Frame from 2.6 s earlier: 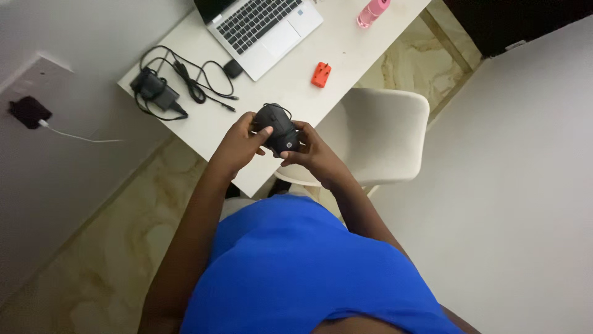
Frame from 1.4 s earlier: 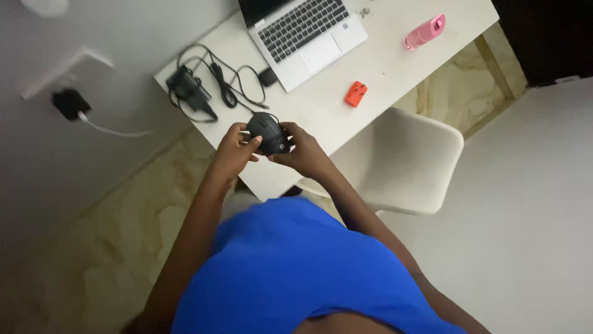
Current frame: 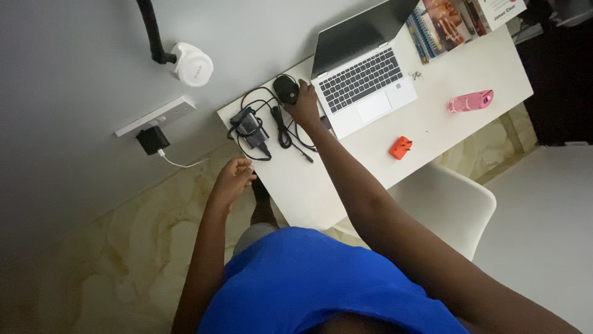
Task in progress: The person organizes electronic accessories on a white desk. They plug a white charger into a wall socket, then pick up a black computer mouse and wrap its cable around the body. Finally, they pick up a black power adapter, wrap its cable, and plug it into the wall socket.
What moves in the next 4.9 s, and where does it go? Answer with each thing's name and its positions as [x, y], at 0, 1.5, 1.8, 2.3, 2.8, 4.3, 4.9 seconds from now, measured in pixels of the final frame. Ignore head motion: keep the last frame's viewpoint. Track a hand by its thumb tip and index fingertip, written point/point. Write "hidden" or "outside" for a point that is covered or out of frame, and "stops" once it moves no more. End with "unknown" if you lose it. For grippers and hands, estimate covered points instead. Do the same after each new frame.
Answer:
black wired computer mouse: [286, 89] [266, 98] stops
black power adapter with cord: [250, 127] [250, 127] [250, 127] [250, 127] [250, 127] [215, 157] [194, 225]
thin black USB cable: [302, 138] [302, 138] [284, 149] [281, 163] [266, 166] stops
left hand: [251, 167]/[251, 164] [275, 140]/[260, 127] [271, 161]/[267, 146] [266, 172]/[260, 164] [223, 165]/[218, 159] [221, 164]/[216, 154] [193, 248]/[199, 205]
right hand: [284, 106]/[301, 81] [320, 226]/[322, 221] [329, 231]/[330, 226] [312, 211]/[314, 205] [294, 199]/[296, 191] [314, 220]/[314, 216] [257, 223]/[271, 189]

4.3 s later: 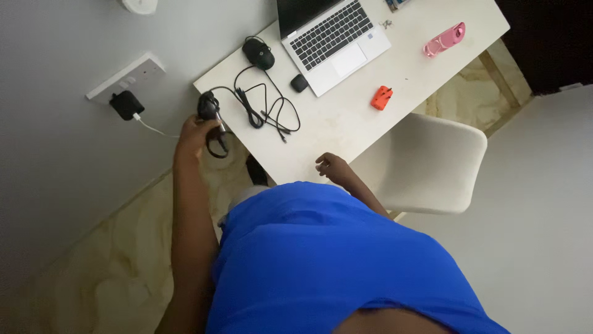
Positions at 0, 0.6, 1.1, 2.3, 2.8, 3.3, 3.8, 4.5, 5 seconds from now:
black power adapter with cord: [211, 116] [204, 149] [229, 169] [132, 234] [173, 226] [202, 243] [173, 245] [193, 240] [253, 224]
left hand: [218, 121]/[212, 115] [207, 169]/[206, 133] [226, 190]/[230, 146] [155, 315]/[160, 236] [191, 260]/[153, 216] [224, 266]/[186, 222] [202, 258]/[138, 241] [226, 262]/[155, 235] [250, 276]/[214, 213]
right hand: [318, 166]/[318, 164] [265, 146]/[272, 108] [272, 166]/[276, 167] [251, 223]/[243, 209] [255, 226]/[250, 213] [242, 217]/[241, 226] [243, 245]/[235, 228] [221, 266]/[227, 206] [271, 230]/[268, 203]

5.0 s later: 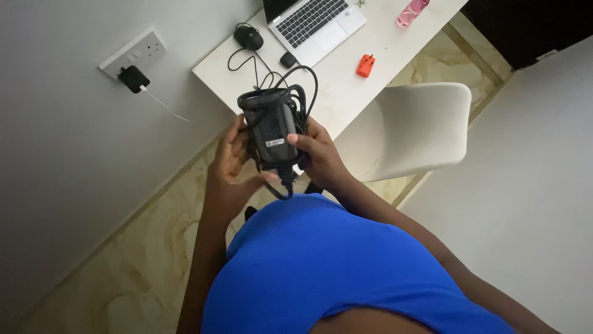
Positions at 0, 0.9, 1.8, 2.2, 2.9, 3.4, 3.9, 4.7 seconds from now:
black power adapter with cord: [274, 130] [272, 159] [247, 122] [239, 121] [275, 140] [310, 158] [324, 115] [371, 151]
left hand: [277, 173]/[239, 114] [274, 145]/[261, 128] [226, 109]/[220, 111] [234, 123]/[217, 114] [222, 128]/[232, 121] [212, 154]/[210, 164] [146, 139]/[147, 157] [238, 139]/[242, 156]
right hand: [291, 138]/[285, 123] [281, 146]/[265, 131] [307, 101]/[278, 94] [300, 109]/[310, 76] [283, 156]/[284, 131] [326, 172]/[315, 141] [327, 132]/[338, 105] [370, 156]/[351, 150]

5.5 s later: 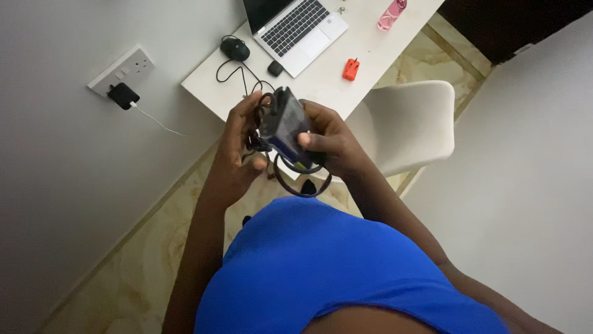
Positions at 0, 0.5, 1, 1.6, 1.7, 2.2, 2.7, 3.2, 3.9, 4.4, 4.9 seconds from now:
black power adapter with cord: [286, 129] [220, 115] [157, 143] [191, 135] [192, 135] [197, 137] [234, 144] [232, 147] [168, 163] [196, 149] [240, 152]
left hand: [264, 166]/[256, 99] [212, 108]/[228, 100] [135, 147]/[147, 124] [187, 138]/[172, 132] [188, 137]/[176, 132] [194, 139]/[164, 131] [244, 143]/[225, 123] [205, 148]/[207, 137] [158, 166]/[141, 170] [205, 144]/[175, 130] [216, 152]/[211, 125]
right hand: [301, 139]/[284, 120] [259, 110]/[256, 67] [230, 162]/[217, 143] [246, 152]/[246, 144] [247, 160]/[247, 149] [255, 200]/[240, 166] [264, 147]/[255, 140] [231, 116]/[235, 120] [237, 187]/[231, 179] [256, 159]/[252, 154] [261, 98]/[262, 100]

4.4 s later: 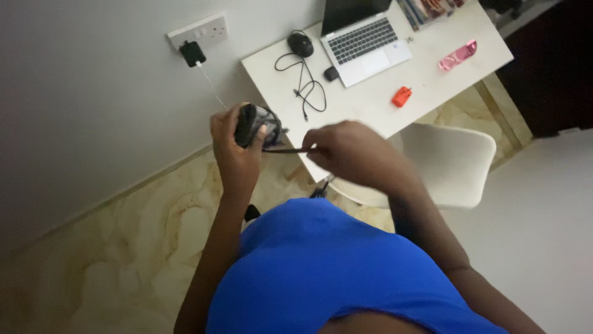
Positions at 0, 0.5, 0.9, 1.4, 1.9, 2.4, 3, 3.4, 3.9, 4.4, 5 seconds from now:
black power adapter with cord: [258, 128] [292, 144] [234, 110] [252, 124] [299, 144] [312, 148] [276, 113] [331, 131] [289, 115] [299, 103] [333, 110]
left hand: [263, 126]/[242, 105] [279, 136]/[280, 110] [220, 118]/[215, 105] [250, 127]/[232, 110] [297, 148]/[292, 123] [308, 131]/[307, 114] [273, 118]/[251, 110] [322, 136]/[312, 112] [277, 120]/[270, 108] [294, 117]/[271, 107] [323, 106]/[314, 101]
right hand: [311, 155]/[308, 149] [325, 102]/[324, 104] [301, 170]/[298, 173] [309, 175]/[306, 166] [360, 128]/[371, 123] [346, 125]/[342, 127] [326, 183]/[312, 165] [366, 111]/[370, 102] [313, 147]/[309, 139] [317, 130]/[311, 129] [338, 129]/[351, 98]

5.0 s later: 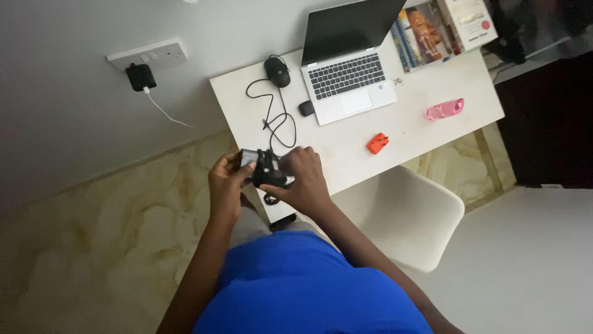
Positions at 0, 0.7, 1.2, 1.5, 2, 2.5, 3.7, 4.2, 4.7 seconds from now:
black power adapter with cord: [263, 168] [261, 83] [252, 76] [251, 85] [244, 88] [244, 89] [245, 85] [248, 83] [250, 84]
left hand: [253, 163]/[247, 154] [230, 67]/[229, 64] [225, 90]/[241, 106] [237, 95]/[234, 93] [237, 100]/[240, 104] [234, 92]/[238, 99] [250, 111]/[247, 119] [246, 108]/[228, 99] [252, 112]/[228, 87]
right hand: [264, 190]/[283, 159] [261, 84]/[272, 88] [254, 66]/[264, 75] [246, 74]/[260, 84] [243, 76]/[251, 96] [254, 72]/[253, 84] [251, 99]/[257, 76] [250, 99]/[261, 78] [253, 102]/[264, 81]

